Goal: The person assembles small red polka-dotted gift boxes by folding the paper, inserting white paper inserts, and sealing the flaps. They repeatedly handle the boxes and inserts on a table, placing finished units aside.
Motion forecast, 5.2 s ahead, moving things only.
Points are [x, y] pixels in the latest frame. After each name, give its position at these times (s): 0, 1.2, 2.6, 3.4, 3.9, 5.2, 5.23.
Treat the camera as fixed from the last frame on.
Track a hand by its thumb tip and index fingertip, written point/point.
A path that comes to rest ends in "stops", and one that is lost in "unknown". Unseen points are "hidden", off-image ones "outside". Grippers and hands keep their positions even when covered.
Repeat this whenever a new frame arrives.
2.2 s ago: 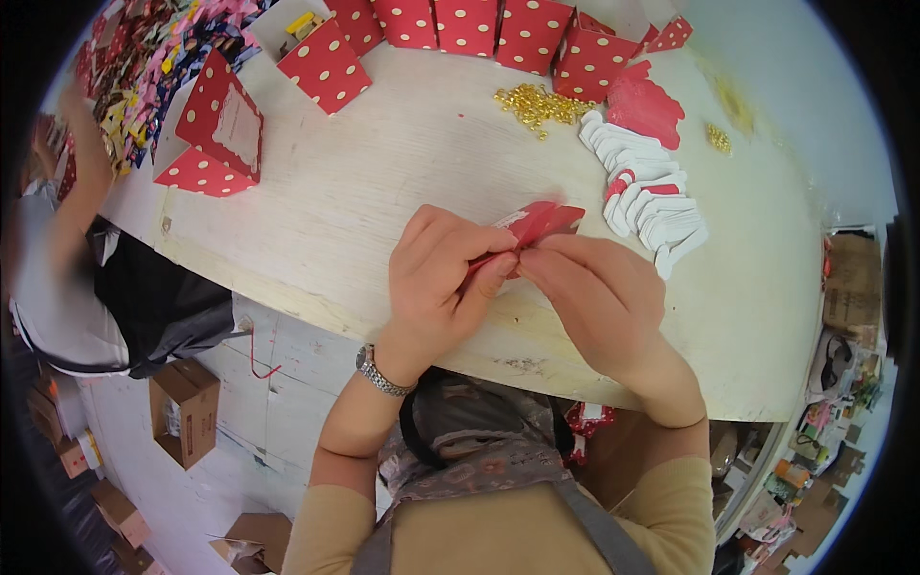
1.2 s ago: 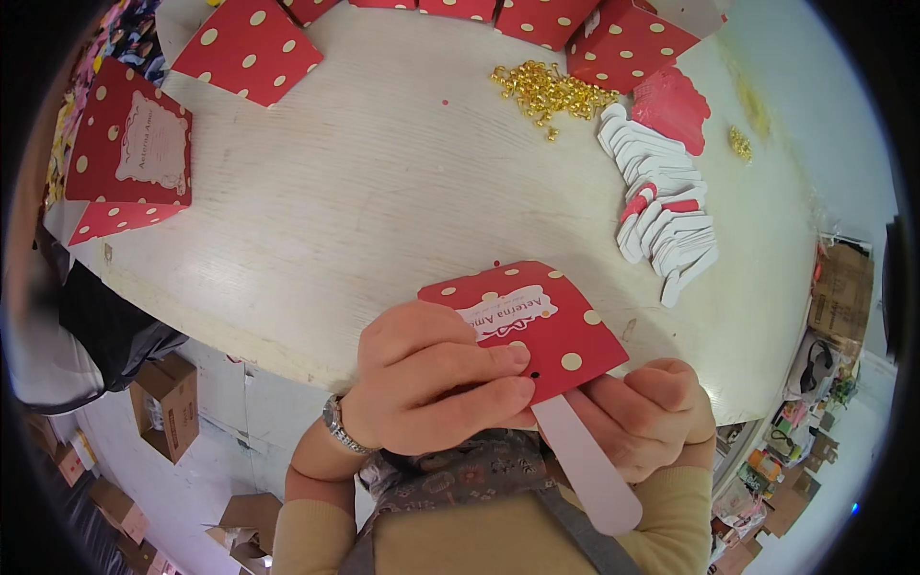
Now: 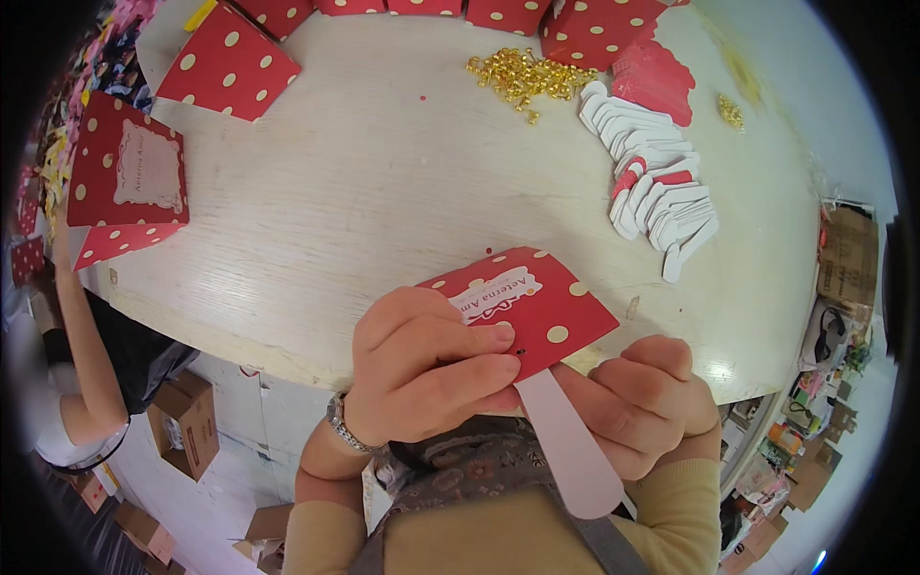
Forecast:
red polka-dot gift box: [520, 310] [475, 313] [475, 311] [490, 349] [497, 338] hidden hidden
red polka-dot gift box: [126, 180] [126, 180] [126, 180] [126, 180] [126, 180] [405, 224] [406, 223]
red and white paper handle strip: [568, 443] [449, 358] [467, 385] [485, 314] [500, 295] hidden hidden
left hand: [522, 397]/[509, 361] [421, 342]/[412, 313] [442, 371]/[467, 325] [468, 329]/[458, 314] [477, 324]/[468, 313] [360, 275]/[331, 251] [355, 279]/[329, 256]
right hand: [569, 392]/[546, 395] [503, 361]/[528, 345] [494, 369]/[513, 351] [495, 337]/[524, 312] [492, 313]/[527, 287] [435, 340]/[482, 261] [439, 332]/[480, 249]

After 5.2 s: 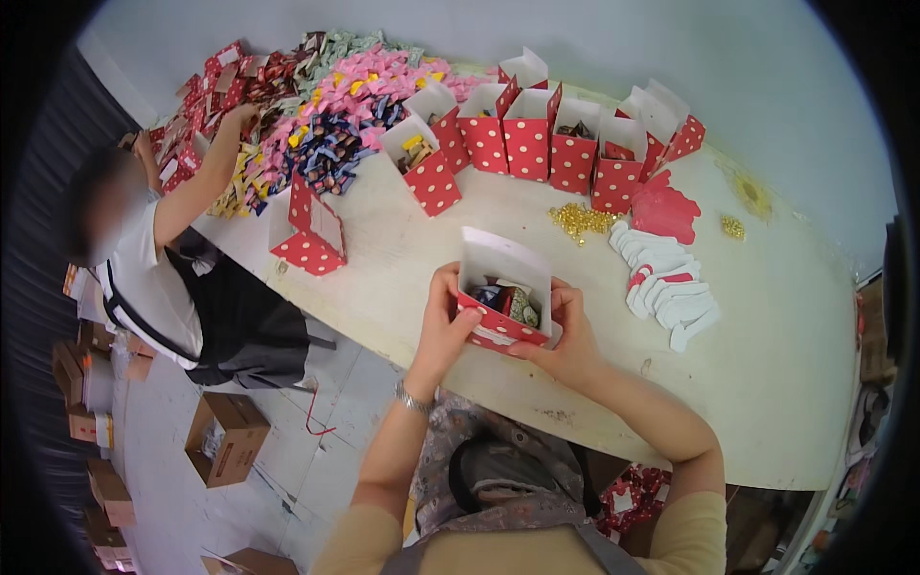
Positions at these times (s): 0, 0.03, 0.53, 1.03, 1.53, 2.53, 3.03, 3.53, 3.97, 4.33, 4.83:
red polka-dot gift box: [505, 295] [505, 295] [502, 300] [500, 309] [501, 305] [509, 312] [489, 306] [509, 310] [513, 308] [518, 317] [520, 314]
red and white paper handle strip: hidden hidden hidden hidden hidden hidden [682, 332] [728, 290] [504, 293] [503, 331] [515, 306]
left hand: [479, 298]/[464, 289] [477, 298]/[462, 291] [477, 270]/[487, 278] [482, 266]/[487, 263] [485, 266]/[485, 255] [484, 268]/[473, 243] [491, 293]/[491, 279] [498, 298]/[496, 293] [507, 309]/[507, 302] [498, 311]/[504, 303] [511, 302]/[508, 297]
right hand: [510, 353]/[544, 309] [514, 349]/[544, 305] [531, 296]/[547, 291] [535, 292]/[547, 302] [539, 274]/[541, 261] [541, 303]/[544, 284] [667, 332]/[680, 330] [731, 344]/[732, 335] [526, 309]/[521, 311] [588, 246]/[588, 238] [587, 276]/[589, 266]

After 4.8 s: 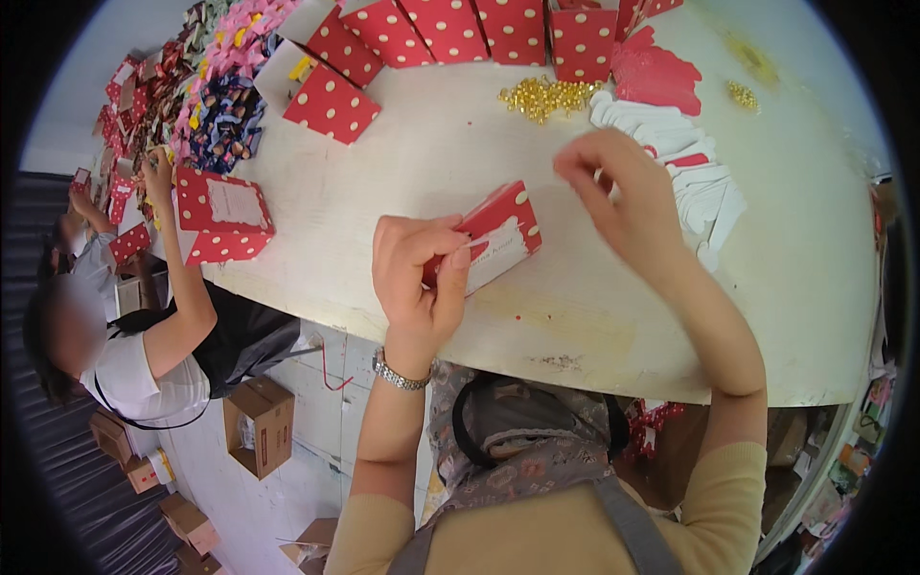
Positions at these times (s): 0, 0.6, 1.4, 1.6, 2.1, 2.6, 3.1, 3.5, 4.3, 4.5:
red polka-dot gift box: [489, 239] [485, 235] [490, 227] [494, 225] [497, 227] [491, 249] [466, 249] [453, 267] [464, 240] [464, 239]
red and white paper handle strip: [467, 247] [464, 249] [474, 227] [492, 230] [487, 229] [548, 335] [507, 280] [443, 218] [431, 279] [430, 281]
small gold fastener pin: hidden [476, 245] hidden hidden hidden hidden hidden hidden [453, 264] [452, 264]
left hand: [462, 242]/[453, 238] [466, 242]/[456, 240] [495, 265]/[468, 244] [494, 265]/[476, 243] [500, 274]/[469, 249] [495, 289]/[482, 283] [504, 287]/[469, 278] [396, 233]/[430, 193] [430, 284]/[424, 253] [433, 281]/[426, 257]
right hand: [565, 179]/[564, 166] [494, 272]/[491, 262] [511, 277]/[502, 260] [529, 274]/[505, 259] [528, 275]/[508, 258] [534, 297]/[533, 280] [510, 284]/[511, 258] [486, 275]/[497, 259] [468, 292]/[494, 268] [467, 293]/[496, 267]

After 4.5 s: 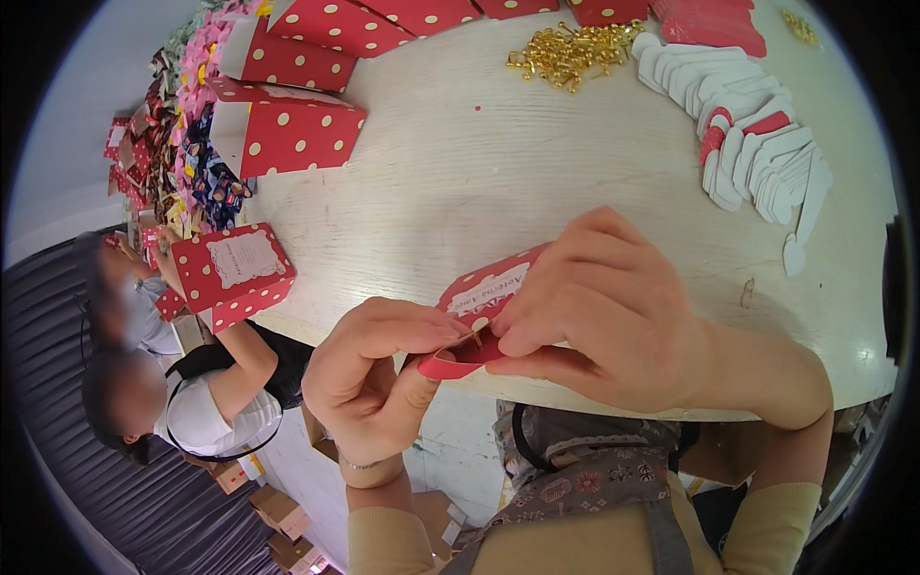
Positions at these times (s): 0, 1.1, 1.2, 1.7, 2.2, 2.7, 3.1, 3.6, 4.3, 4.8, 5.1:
red polka-dot gift box: [489, 299] [490, 302] [490, 306] [510, 329] [593, 396] hidden hidden hidden hidden hidden hidden
red polka-dot gift box: [233, 273] [233, 273] [233, 273] [233, 273] [233, 273] [375, 294] [501, 233] [537, 237] [552, 283] [556, 297] [566, 319]
red and white paper handle strip: [450, 365] [481, 379] [487, 376] [497, 326] hidden hidden hidden hidden hidden hidden hidden
small gold fastener pin: [476, 338] [497, 349] [499, 350] hidden hidden hidden hidden hidden hidden hidden hidden
left hand: [454, 361]/[441, 332] [489, 360]/[468, 354] [483, 359]/[470, 349] [504, 335]/[486, 320] [476, 362]/[390, 321] [421, 306]/[399, 336] [403, 347]/[410, 208] [480, 274]/[449, 243] [470, 259]/[460, 233] [496, 259]/[484, 230] [500, 278]/[510, 268]
right hand: [499, 366]/[531, 345] [533, 364]/[526, 361] [524, 362]/[530, 366] [525, 341]/[547, 321] [635, 370]/[647, 358] [563, 378]/[568, 350] [533, 376]/[556, 299] [588, 285]/[623, 154] [588, 253]/[580, 203] [584, 246]/[564, 206] [596, 256]/[573, 263]

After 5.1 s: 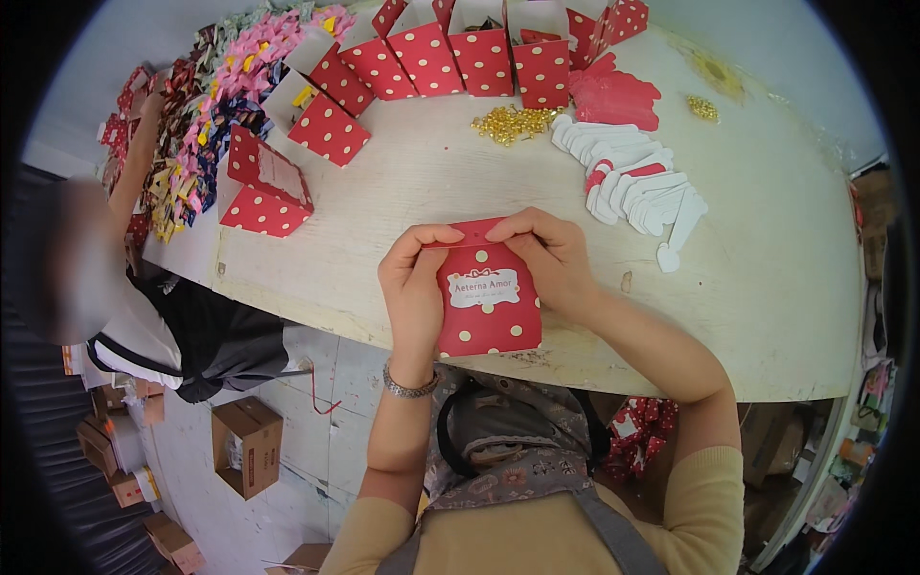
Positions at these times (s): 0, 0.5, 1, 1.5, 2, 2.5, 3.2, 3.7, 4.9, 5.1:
red polka-dot gift box: [484, 289] [478, 270] [476, 254] [467, 260] [467, 255] [464, 222] [436, 234] [448, 227] [458, 235] [457, 232]
red and white paper handle strip: hidden hidden hidden hidden hidden hidden [682, 234] [689, 244] [406, 212] [409, 203]
left hand: [443, 239]/[451, 232] [423, 244]/[428, 227] [450, 236]/[431, 188] [423, 211]/[424, 193] [419, 204]/[430, 196] [404, 197]/[382, 164] [406, 228]/[403, 210] [415, 224]/[402, 219] [418, 228]/[410, 219] [423, 221]/[412, 213]
right hand: [508, 234]/[493, 237] [510, 234]/[498, 211] [486, 246]/[503, 182] [479, 215]/[481, 195] [488, 212]/[473, 203] [484, 217]/[486, 195] [667, 267]/[681, 259] [709, 276]/[713, 278] [538, 141]/[532, 133] [545, 148]/[542, 139]

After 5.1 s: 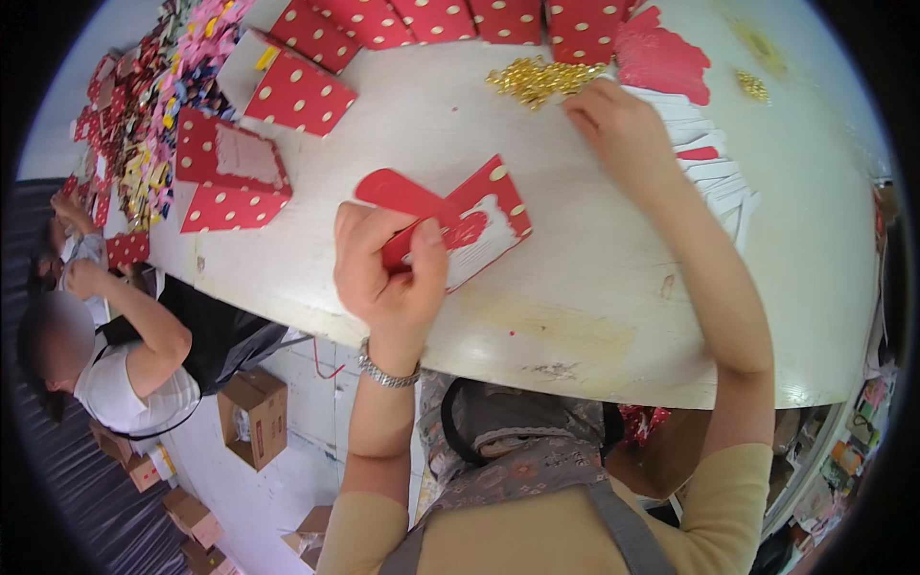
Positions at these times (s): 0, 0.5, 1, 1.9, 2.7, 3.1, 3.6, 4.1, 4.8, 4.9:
red polka-dot gift box: [471, 227] [461, 229] [470, 210] [468, 223] [473, 224] [437, 219] [442, 221] [446, 222] [433, 229] [427, 233]
red and white paper handle strip: [407, 197] [437, 226] [440, 266] [465, 309] [510, 288] [494, 215] [393, 211] [410, 264] [409, 298] [424, 295]
small gold fastener pin: hidden [476, 274] hidden hidden hidden hidden hidden [435, 247] [439, 254] [440, 255]
left hand: [427, 219]/[413, 212] [431, 223]/[419, 221] [449, 231]/[437, 226] [463, 269]/[460, 268] [487, 285]/[455, 261] [446, 248]/[429, 236] [375, 198]/[412, 211] [404, 257]/[416, 228] [410, 295]/[414, 267] [422, 297]/[411, 265]
right hand: [576, 112]/[573, 100] [504, 267]/[508, 246] [477, 260]/[490, 243] [488, 282]/[488, 254] [516, 277]/[502, 255] [482, 261]/[485, 224] [458, 271]/[478, 236] [461, 275]/[482, 259] [448, 282]/[461, 257] [453, 288]/[461, 261]

